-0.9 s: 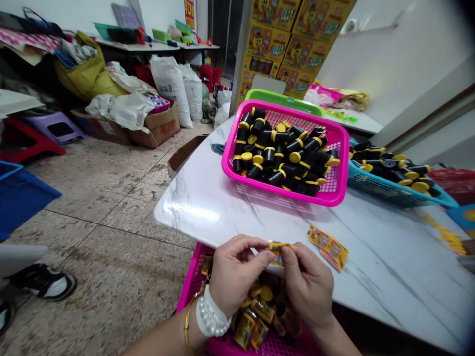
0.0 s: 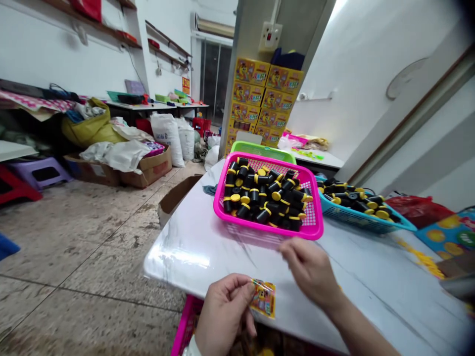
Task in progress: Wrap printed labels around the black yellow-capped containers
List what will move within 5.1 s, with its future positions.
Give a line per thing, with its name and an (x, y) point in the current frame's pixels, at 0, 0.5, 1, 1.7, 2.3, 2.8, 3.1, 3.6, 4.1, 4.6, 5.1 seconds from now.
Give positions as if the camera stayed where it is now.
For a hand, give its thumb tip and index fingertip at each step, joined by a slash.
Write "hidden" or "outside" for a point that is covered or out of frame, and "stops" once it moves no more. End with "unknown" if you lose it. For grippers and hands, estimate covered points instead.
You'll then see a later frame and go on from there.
yellow printed label sleeve: (262, 298) (262, 271) (273, 269) (273, 270) (273, 285) (278, 303) (273, 304) (273, 298) (280, 334) (267, 346) outside
black yellow-capped container: hidden (304, 203) (292, 279) (292, 280) (290, 293) (282, 304) (277, 305) (277, 301) (281, 336) (268, 351) outside
left hand: (258, 279)/(258, 294) (266, 266)/(259, 270) (274, 260)/(266, 267) (272, 260)/(269, 269) (281, 292)/(273, 266) (287, 294)/(286, 290) (281, 297)/(285, 297) (284, 291)/(278, 301) (281, 316)/(276, 336) (279, 334)/outside (269, 343)/outside
right hand: (281, 244)/(280, 256) (300, 211)/(297, 197) (294, 285)/(290, 268) (288, 285)/(292, 277) (290, 304)/(291, 285) (292, 317)/(288, 297) (281, 317)/(283, 299) (281, 306)/(281, 307) (290, 347)/(287, 331) outside outside

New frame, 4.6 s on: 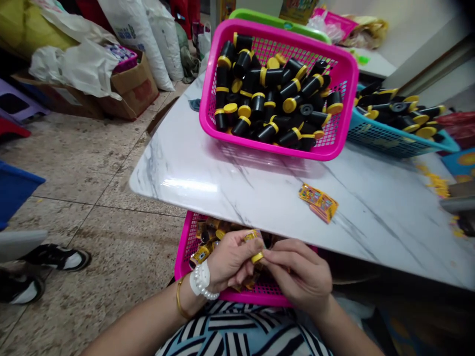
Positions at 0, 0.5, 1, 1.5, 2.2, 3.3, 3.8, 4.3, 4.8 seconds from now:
yellow printed label sleeve: hidden hidden (317, 193) (312, 192) (276, 202) (259, 199) (247, 198) (253, 192) (263, 194)
black yellow-capped container: (289, 137) (289, 137) (289, 137) (289, 137) (289, 137) (289, 137) (293, 135) (295, 196) (287, 201)
left hand: (266, 237)/(259, 254) (257, 241)/(251, 270) (264, 247)/(254, 260) (279, 247)/(272, 237) (269, 190)/(265, 181) (256, 201)/(257, 207) (247, 197)/(246, 203) (253, 190)/(252, 195) (261, 190)/(259, 195)
right hand: (270, 257)/(263, 259) (265, 260)/(262, 259) (269, 259)/(261, 264) (314, 194)/(311, 198) (277, 198)/(283, 218) (261, 204)/(265, 221) (280, 139)/(291, 134) (292, 197)/(289, 187) (286, 202)/(290, 192)

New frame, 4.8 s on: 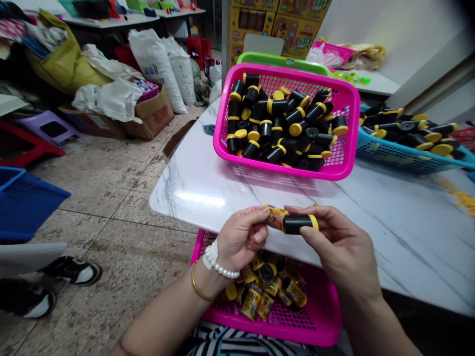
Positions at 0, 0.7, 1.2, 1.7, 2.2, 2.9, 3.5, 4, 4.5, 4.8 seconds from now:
yellow printed label sleeve: (275, 218) (279, 228) (281, 241) (287, 238) (283, 246) (292, 274) (271, 274) hidden hidden hidden
black yellow-capped container: (300, 224) (291, 231) (285, 242) (288, 241) (283, 249) (293, 275) (268, 274) hidden hidden hidden
yellow printed label sleeve: hidden hidden hidden hidden hidden (329, 215) (329, 215) (322, 212) (295, 227) (290, 219)
left hand: (273, 212)/(270, 216) (288, 244)/(282, 221) (296, 236)/(293, 237) (297, 240)/(291, 237) (285, 228)/(278, 246) (292, 252)/(291, 269) (281, 272)/(275, 284) (288, 246)/(280, 241) (296, 217)/(294, 226) (279, 208)/(278, 217)
right hand: (299, 225)/(301, 215) (292, 242)/(300, 218) (294, 253)/(298, 232) (292, 259)/(300, 241) (290, 259)/(291, 243) (297, 281)/(299, 267) (321, 233)/(318, 222) (320, 210)/(319, 210) (300, 218)/(301, 208) (291, 211)/(294, 223)

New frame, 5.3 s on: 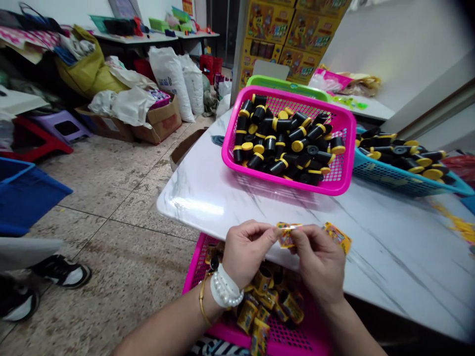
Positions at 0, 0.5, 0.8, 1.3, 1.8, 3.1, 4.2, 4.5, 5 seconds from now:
yellow printed label sleeve: (288, 234) (266, 219) (258, 217) (257, 215) (268, 243) hidden hidden hidden hidden
black yellow-capped container: (279, 167) (279, 167) (279, 166) (288, 178) (282, 225) (288, 226) (283, 225) (285, 228) (285, 230)
left hand: (282, 229)/(282, 236) (267, 210)/(263, 219) (259, 208)/(257, 213) (258, 209)/(253, 212) (280, 235)/(270, 221) (292, 236)/(277, 229) (287, 234)/(276, 227) (288, 237)/(280, 228) (286, 239)/(281, 231)
right hand: (289, 230)/(287, 238) (288, 168)/(289, 163) (267, 167)/(278, 155) (285, 183)/(294, 176) (289, 225)/(287, 209) (295, 218)/(291, 214) (296, 225)/(294, 225) (314, 298)/(307, 299) (294, 223)/(283, 219)

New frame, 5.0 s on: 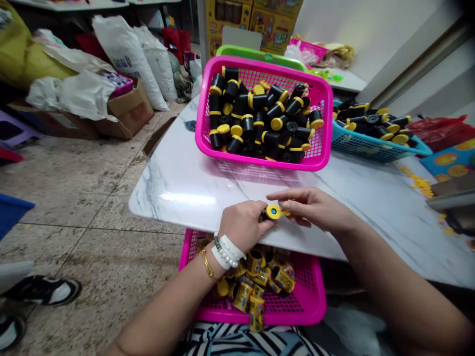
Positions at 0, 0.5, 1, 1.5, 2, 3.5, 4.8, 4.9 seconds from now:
black yellow-capped container: (271, 213) (272, 212) (273, 215) (273, 215) (273, 216) (276, 227) stops
left hand: (273, 221)/(268, 213) (276, 223)/(268, 215) (276, 223)/(266, 216) (276, 224)/(265, 219) (278, 225)/(266, 216) (252, 225)/(248, 232) (244, 219)/(243, 225) (243, 220)/(242, 225)
right hand: (278, 205)/(268, 202) (268, 206)/(269, 203) (268, 189)/(272, 204) (266, 190)/(264, 182) (264, 187)/(263, 184) (276, 232)/(276, 218) stops

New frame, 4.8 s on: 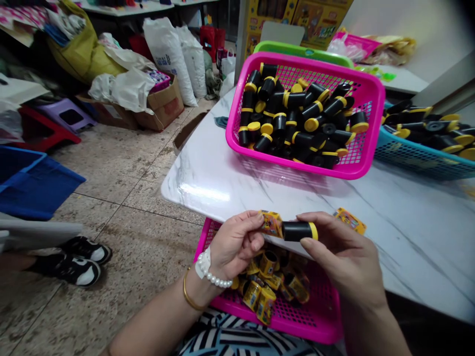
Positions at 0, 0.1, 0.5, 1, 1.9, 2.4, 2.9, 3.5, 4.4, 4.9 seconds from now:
yellow printed label sleeve: (271, 223) (271, 224) (273, 225) (272, 225) (278, 233) (286, 236) (290, 233) (287, 237) (286, 240) (289, 252)
black yellow-capped container: (299, 231) (300, 231) (298, 227) (294, 228) (285, 235) (290, 237) (293, 234) (291, 238) (289, 240) (292, 252)
left hand: (267, 217)/(265, 222) (266, 217)/(264, 222) (270, 222)/(264, 226) (271, 224)/(269, 227) (304, 250)/(299, 232) (304, 243)/(299, 232) (296, 239)/(297, 228) (295, 230)/(291, 236) (292, 249)/(297, 237) (296, 263)/(298, 245)
right hand: (299, 237)/(299, 220) (301, 237)/(300, 220) (295, 228)/(295, 213) (292, 230)/(294, 217) (289, 248)/(295, 224) (295, 251)/(301, 227) (296, 247)/(302, 225) (294, 250)/(299, 223) (295, 245)/(291, 239) (298, 265)/(299, 249)

